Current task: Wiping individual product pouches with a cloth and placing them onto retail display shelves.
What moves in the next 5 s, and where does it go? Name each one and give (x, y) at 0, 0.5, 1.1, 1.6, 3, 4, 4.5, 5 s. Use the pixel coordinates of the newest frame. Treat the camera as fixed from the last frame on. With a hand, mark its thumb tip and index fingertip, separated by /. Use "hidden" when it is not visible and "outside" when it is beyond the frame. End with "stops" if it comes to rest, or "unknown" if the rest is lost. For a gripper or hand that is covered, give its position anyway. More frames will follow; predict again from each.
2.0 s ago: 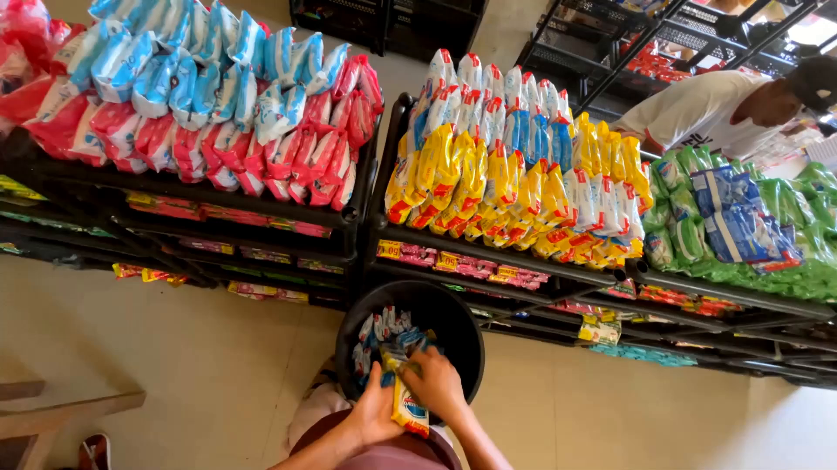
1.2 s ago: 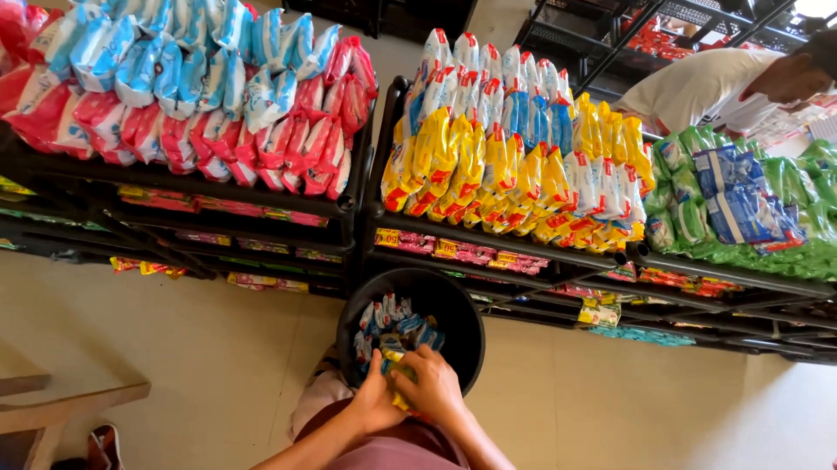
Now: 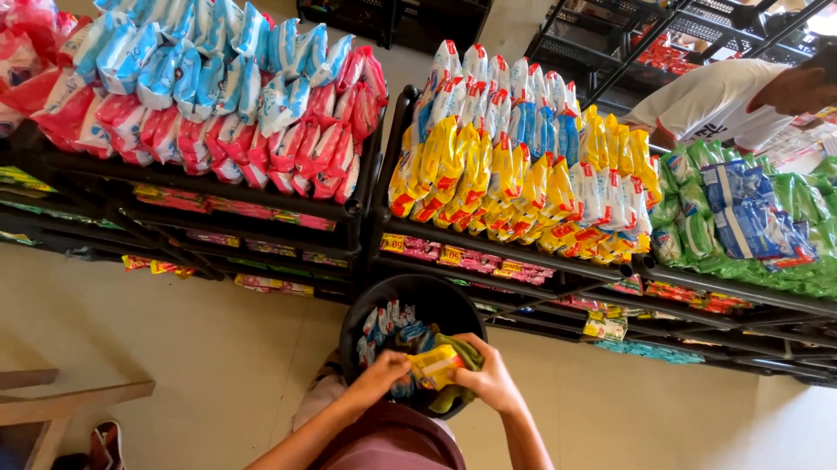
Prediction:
yellow product pouch strip: (435, 366) (443, 378) (420, 350) (418, 349) (417, 382) (423, 371) (421, 327) (423, 314)
green wiping cloth: (462, 366) (482, 369) (415, 357) (420, 355) (432, 339) (445, 323) (459, 337) (447, 334)
left hand: (405, 364)/(408, 365) (426, 393)/(431, 393) (396, 340)/(417, 342) (400, 342)/(412, 341) (424, 384)/(432, 364) (423, 371)/(428, 372) (415, 332)/(423, 325) (422, 330)/(440, 320)
right hand: (451, 377)/(446, 344) (478, 361)/(466, 336) (406, 371)/(413, 355) (414, 355)/(418, 348) (425, 341)/(431, 332) (430, 328)/(439, 321) (471, 331)/(468, 326) (446, 337)/(457, 328)

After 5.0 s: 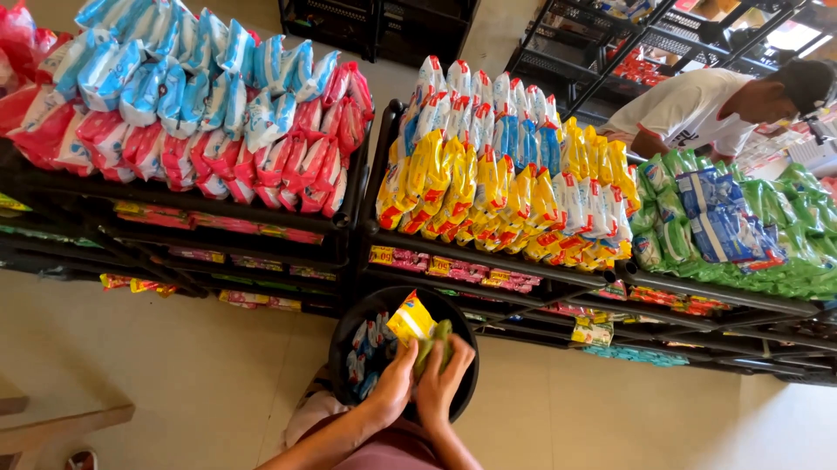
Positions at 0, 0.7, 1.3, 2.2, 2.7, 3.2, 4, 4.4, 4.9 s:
yellow product pouch strip: (412, 325) (420, 339) (425, 345) (410, 380) (410, 340) (391, 332) (413, 349) (412, 337) (428, 343)
green wiping cloth: (437, 345) (438, 370) (466, 345) (411, 339) (434, 366) (429, 374) (432, 365) (447, 375) (449, 369)
left hand: (411, 342)/(430, 331) (415, 350)/(429, 336) (411, 375)/(423, 380) (394, 363)/(444, 365) (392, 354)/(438, 351) (370, 346)/(420, 331) (410, 370)/(441, 366) (383, 343)/(422, 328) (425, 386)/(435, 342)
right hand: (436, 348)/(447, 338) (413, 394)/(426, 343) (439, 368)/(461, 321) (413, 328)/(418, 319) (431, 366)/(442, 348) (425, 381)/(433, 366) (430, 357)/(436, 352) (430, 383)/(441, 376) (456, 365)/(461, 360)

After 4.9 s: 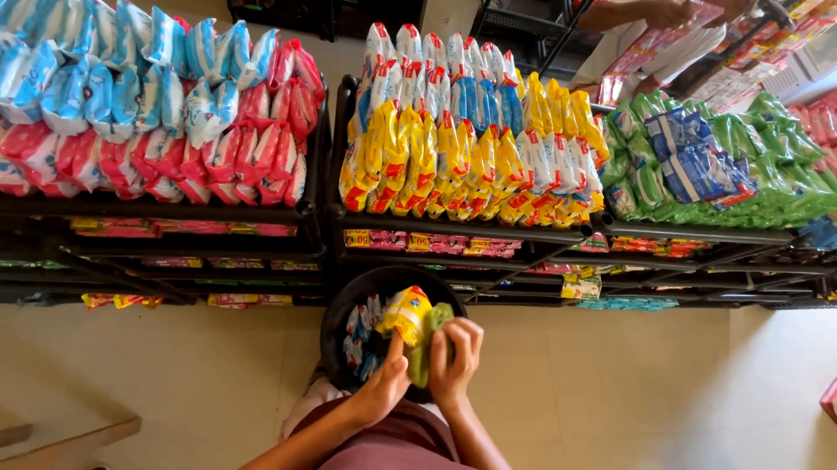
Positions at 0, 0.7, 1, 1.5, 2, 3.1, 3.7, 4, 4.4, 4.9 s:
yellow product pouch strip: (405, 316) (394, 303) (399, 301) (386, 319) (404, 338) (381, 318) (383, 334) (381, 318) (383, 349) (370, 318)
green wiping cloth: (430, 339) (414, 342) (431, 335) (425, 342) (432, 317) (385, 348) (389, 337) (391, 362) (392, 333) (393, 347)
left hand: (405, 359)/(414, 314) (388, 341)/(399, 305) (362, 311)/(403, 292) (372, 327)/(388, 305) (403, 347)/(412, 317) (343, 314)/(390, 304) (351, 324)/(404, 315) (351, 323)/(394, 309) (360, 333)/(406, 316) (356, 327)/(399, 306)
right hand: (437, 334)/(442, 329) (419, 334)/(429, 330) (441, 319)/(438, 302) (419, 334)/(423, 315) (433, 302)/(444, 289) (384, 343)/(388, 336) (389, 332)/(393, 323) (390, 348)/(396, 340) (393, 304)/(394, 298) (394, 327)/(399, 319)

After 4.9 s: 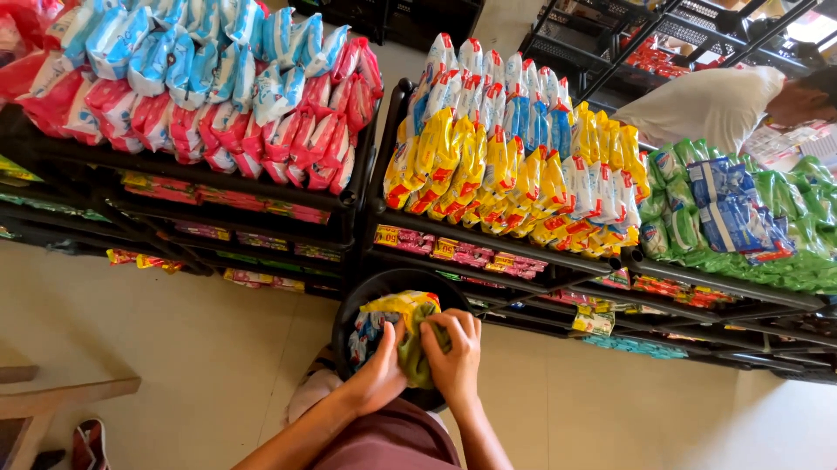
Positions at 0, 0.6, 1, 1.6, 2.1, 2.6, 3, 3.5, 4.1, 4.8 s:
yellow product pouch strip: (403, 316) (409, 328) (398, 310) (404, 310) (403, 313) (406, 311) (413, 312) (416, 306) (417, 324) (422, 362)
green wiping cloth: (420, 347) (422, 364) (423, 352) (422, 358) (427, 357) (433, 354) (435, 358) (437, 358) (448, 332) (435, 330)
left hand: (389, 322)/(431, 309) (379, 322)/(420, 311) (384, 320)/(418, 297) (393, 324)/(404, 291) (396, 332)/(398, 295) (404, 344)/(399, 303) (402, 339)/(404, 290) (405, 324)/(409, 281) (402, 338)/(415, 319) (406, 348)/(424, 334)
right hand: (423, 328)/(430, 321) (418, 366)/(425, 353) (438, 334)/(444, 328) (421, 352)/(431, 346) (433, 346)/(442, 340) (440, 341)/(447, 337) (426, 370)/(429, 332) (427, 354)/(428, 339) (451, 320)/(450, 311) (441, 307)/(437, 319)

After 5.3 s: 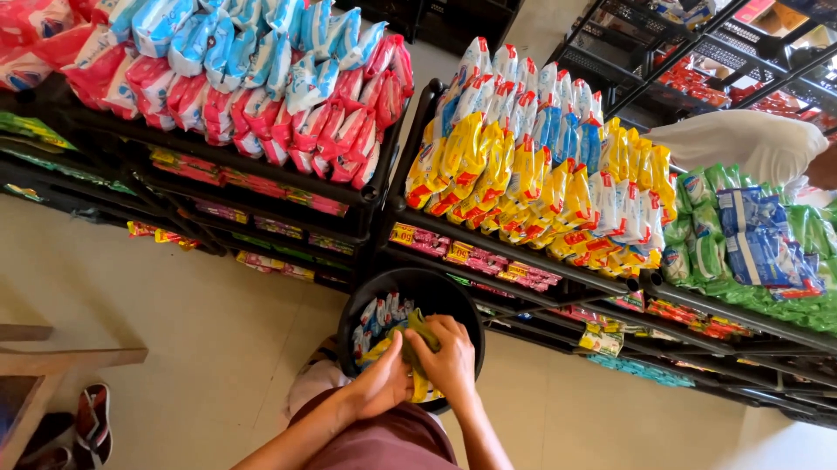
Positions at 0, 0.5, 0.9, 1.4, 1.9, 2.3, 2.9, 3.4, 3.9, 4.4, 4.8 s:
yellow product pouch strip: (409, 363) (425, 369) (423, 373) (410, 360) (413, 351) (423, 362) (420, 332) (421, 344) (419, 333) (415, 326) (412, 323)
green wiping cloth: (420, 339) (449, 315) (433, 336) (420, 340) (423, 356) (433, 322) (429, 356) (437, 341) (435, 340) (443, 338) (429, 347)
left hand: (396, 332)/(438, 347) (388, 334)/(435, 349) (376, 322)/(426, 337) (381, 323)/(423, 338) (380, 321)/(431, 329) (387, 329)/(433, 337) (383, 316)/(433, 321) (397, 324)/(441, 333) (404, 324)/(440, 319) (392, 314)/(422, 304) (394, 319)/(421, 307)
right hand: (409, 335)/(421, 327) (447, 302)/(451, 294) (434, 324)/(441, 301) (412, 337)/(417, 327) (413, 354)/(418, 343) (425, 319)/(433, 312) (421, 352)/(430, 342) (427, 340)/(435, 331) (431, 329)/(440, 323) (436, 333)/(448, 325) (421, 346)/(433, 333)

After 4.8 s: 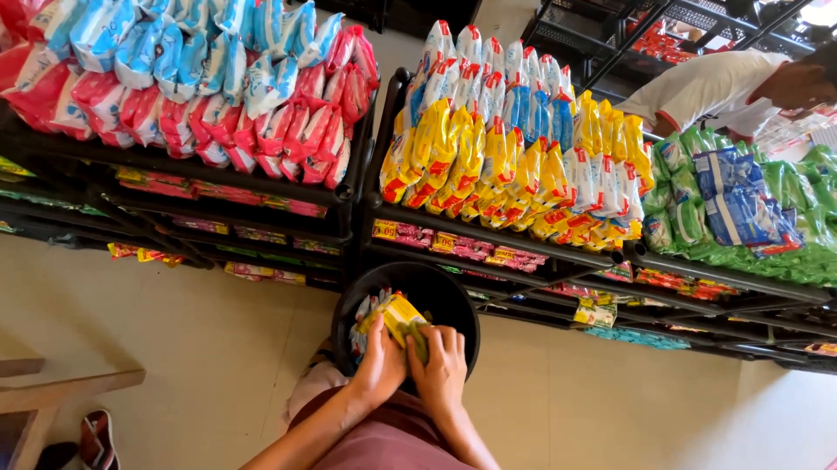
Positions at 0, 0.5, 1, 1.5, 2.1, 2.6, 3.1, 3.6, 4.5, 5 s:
yellow product pouch strip: (399, 319) (406, 319) (401, 320) (413, 320) (427, 324) (436, 349) (429, 354) (431, 368) (417, 335) (429, 364)
green wiping cloth: (417, 341) (422, 349) (433, 333) (441, 350) (462, 335) (473, 337) (464, 339) (431, 321) (429, 342) (432, 324)
left hand: (380, 316)/(407, 302) (378, 311)/(410, 302) (381, 311)/(410, 301) (395, 303)/(428, 293) (407, 319)/(421, 307) (428, 338)/(441, 321) (414, 334)/(439, 330) (405, 322)/(441, 329) (397, 311)/(437, 320) (413, 319)/(449, 325)
right hand: (409, 340)/(420, 327) (413, 347)/(424, 335) (426, 331)/(438, 322) (427, 348)/(432, 336) (453, 324)/(451, 322) (469, 322)/(464, 322) (456, 325)/(456, 329) (426, 323)/(432, 320) (424, 352)/(427, 341) (430, 325)/(434, 318)

